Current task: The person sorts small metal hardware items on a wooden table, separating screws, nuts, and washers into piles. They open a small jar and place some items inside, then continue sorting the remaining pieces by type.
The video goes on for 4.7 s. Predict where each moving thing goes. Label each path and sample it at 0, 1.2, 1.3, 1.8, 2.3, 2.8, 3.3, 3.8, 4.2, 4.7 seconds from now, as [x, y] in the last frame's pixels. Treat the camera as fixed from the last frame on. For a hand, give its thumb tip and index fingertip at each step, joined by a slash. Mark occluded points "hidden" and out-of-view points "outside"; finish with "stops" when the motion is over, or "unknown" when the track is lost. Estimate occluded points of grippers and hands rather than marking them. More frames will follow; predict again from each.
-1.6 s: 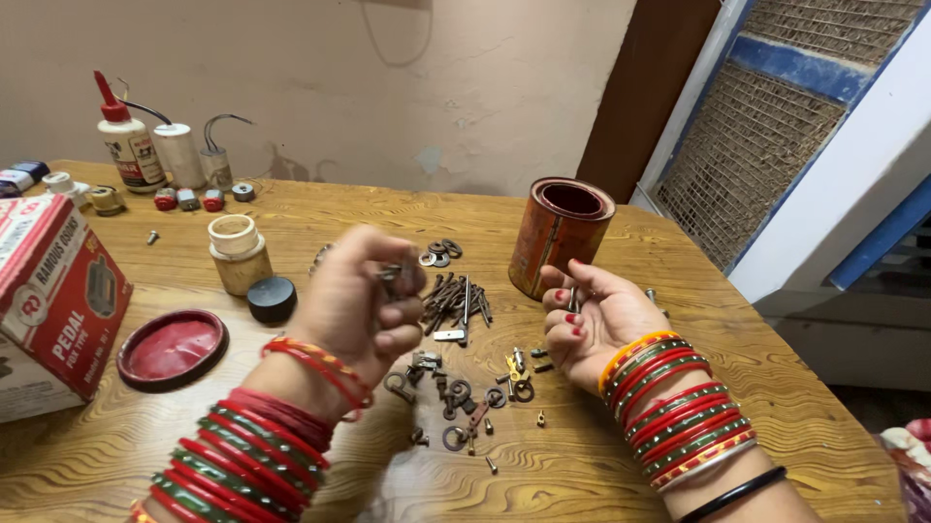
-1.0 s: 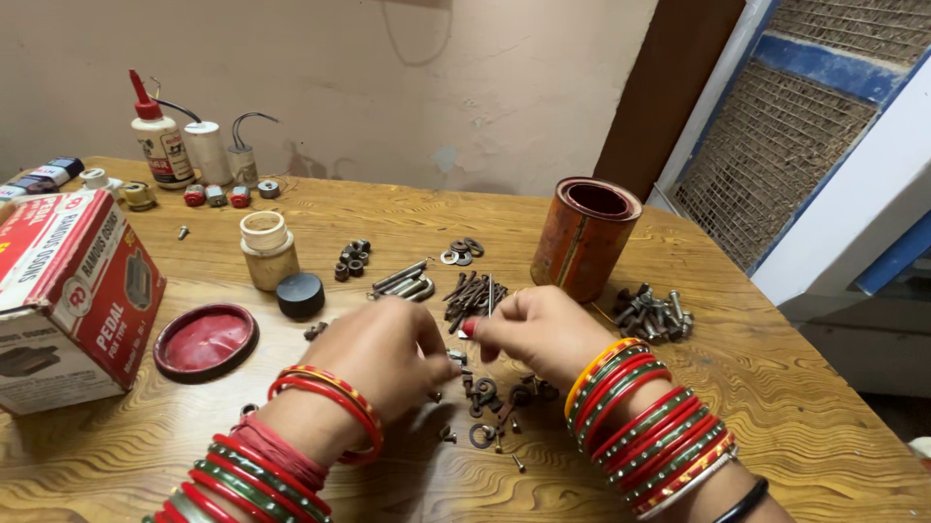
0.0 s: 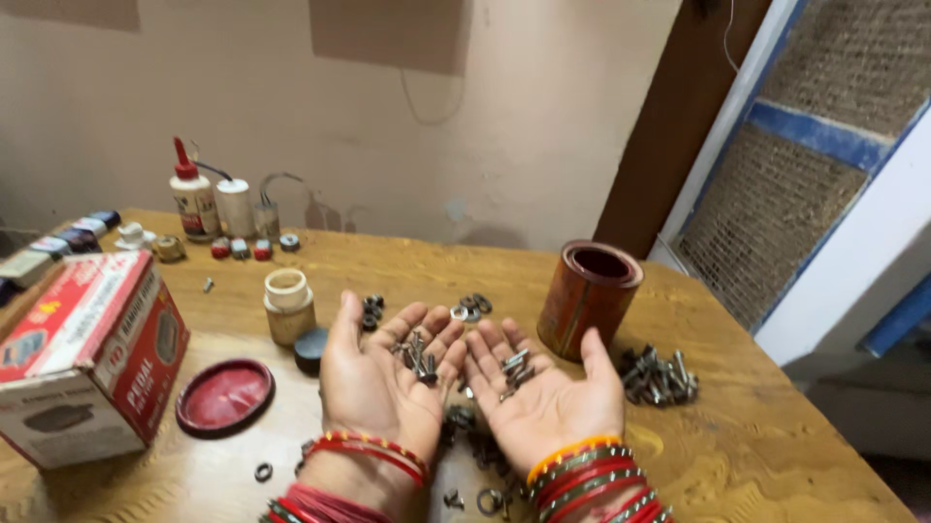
small cream plastic jar: [289, 308] [289, 308] [289, 308] [289, 308] [289, 308] [289, 308] [289, 308] [289, 308] [261, 246] [431, 355]
handful of small screws: [417, 357] [440, 356] [458, 354] [483, 353] [454, 367] [402, 352] [236, 320] hidden hidden hidden
left hand: [343, 294]/[421, 302] [302, 272]/[372, 260] [331, 285]/[383, 281] [426, 315]/[488, 318] [417, 316]/[467, 317] [381, 307]/[418, 306] [213, 263]/[244, 261] [253, 232]/[240, 229] [278, 249]/[274, 250] [404, 313]/[415, 324]
right hand: [591, 324]/[511, 325] [528, 320]/[449, 308] [549, 315]/[467, 304] [582, 274]/[482, 276] [554, 265]/[451, 267] [573, 257]/[487, 259] [511, 263]/[445, 280] [467, 278]/[424, 289] [438, 291]/[417, 293] [393, 374]/[410, 322]

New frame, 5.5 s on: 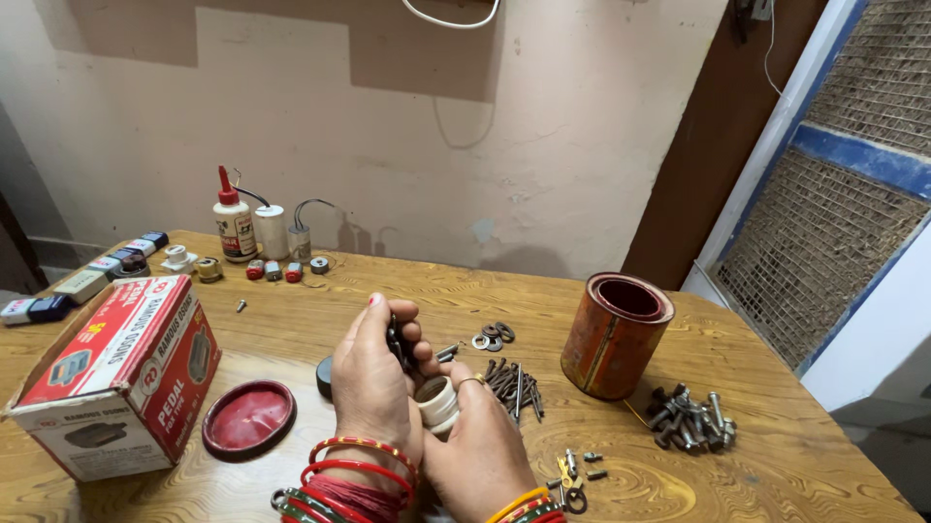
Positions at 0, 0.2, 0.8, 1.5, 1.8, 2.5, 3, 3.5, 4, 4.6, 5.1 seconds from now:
small cream plastic jar: [436, 407] [441, 406] [445, 402] [438, 402] [439, 401] [455, 375] [477, 366] [501, 367] [485, 369] [472, 373] [327, 324]
handful of small screws: [400, 343] [401, 344] [432, 363] hidden hidden hidden hidden hidden hidden hidden hidden
left hand: [375, 297]/[406, 311] [374, 298]/[412, 312] [420, 318]/[433, 292] [381, 288]/[428, 292] [373, 281]/[436, 289] [369, 277]/[433, 286] [389, 299]/[416, 308] [421, 407]/[396, 408] [444, 338]/[427, 341] [480, 357]/[454, 329] [342, 315]/[309, 296]
right hand: [396, 411]/[425, 371] [401, 410]/[436, 364] [404, 420]/[445, 368] [391, 416]/[435, 359] [394, 412]/[442, 344] [413, 386]/[432, 346] [442, 380]/[463, 343] [467, 373]/[488, 339] [453, 383]/[471, 345] [439, 391]/[459, 346] [479, 370]/[488, 342]

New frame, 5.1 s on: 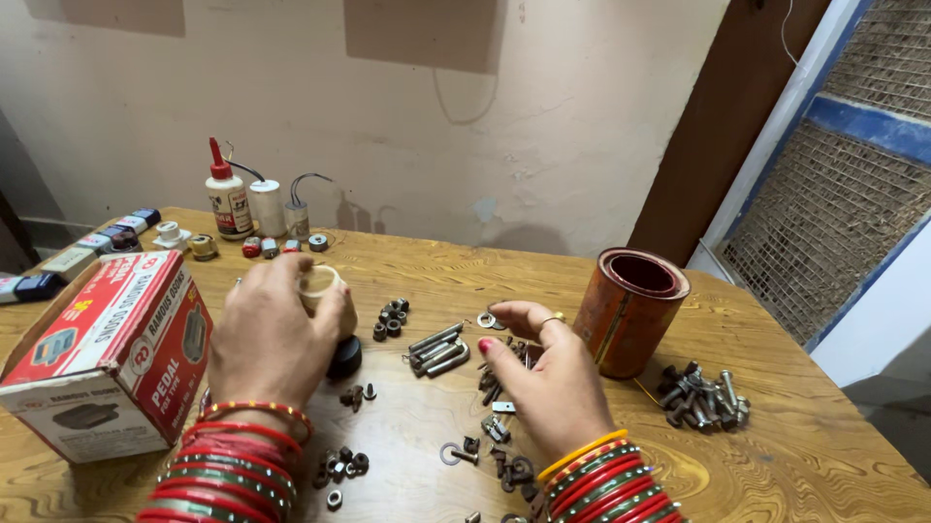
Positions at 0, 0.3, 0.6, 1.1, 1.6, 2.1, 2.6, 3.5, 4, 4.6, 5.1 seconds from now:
small cream plastic jar: [326, 295] [298, 299] [304, 309] stops
left hand: [342, 286]/[306, 267] [312, 283]/[278, 261] [323, 284]/[287, 253] [467, 415]/[470, 406] [481, 440]/[482, 431] [482, 434]/[478, 427] [495, 382]/[485, 378] [472, 342]/[474, 348] [496, 398]/[478, 406] [488, 367]/[490, 388] [539, 448]/[540, 439]
right hand: [484, 342]/[493, 314] [515, 342]/[518, 320] [518, 354]/[521, 336] [514, 433]/[521, 415] [517, 448]/[526, 435] [517, 450]/[527, 438] [515, 457]/[524, 442] [519, 408]/[522, 405] [599, 342]/[580, 346] [606, 348]/[602, 360] [604, 363]/[604, 374]

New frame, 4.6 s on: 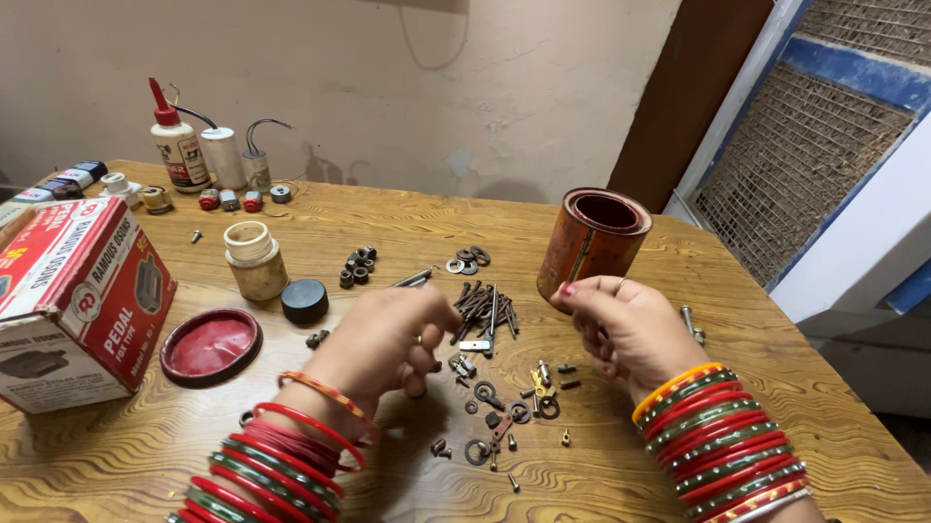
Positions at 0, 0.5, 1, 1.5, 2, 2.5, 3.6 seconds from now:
left hand: [446, 312]/[449, 333] [498, 389]/[500, 381] [479, 308]/[478, 325] [432, 267]/[445, 289] [454, 363]/[449, 363] [421, 359]/[419, 363] [390, 360]/[399, 350]
right hand: [567, 292]/[564, 305] [567, 308]/[568, 320] [564, 344]/[571, 349] [559, 358]/[568, 356] [518, 352]/[528, 346] [470, 377]/[477, 356] [440, 355]/[451, 344]

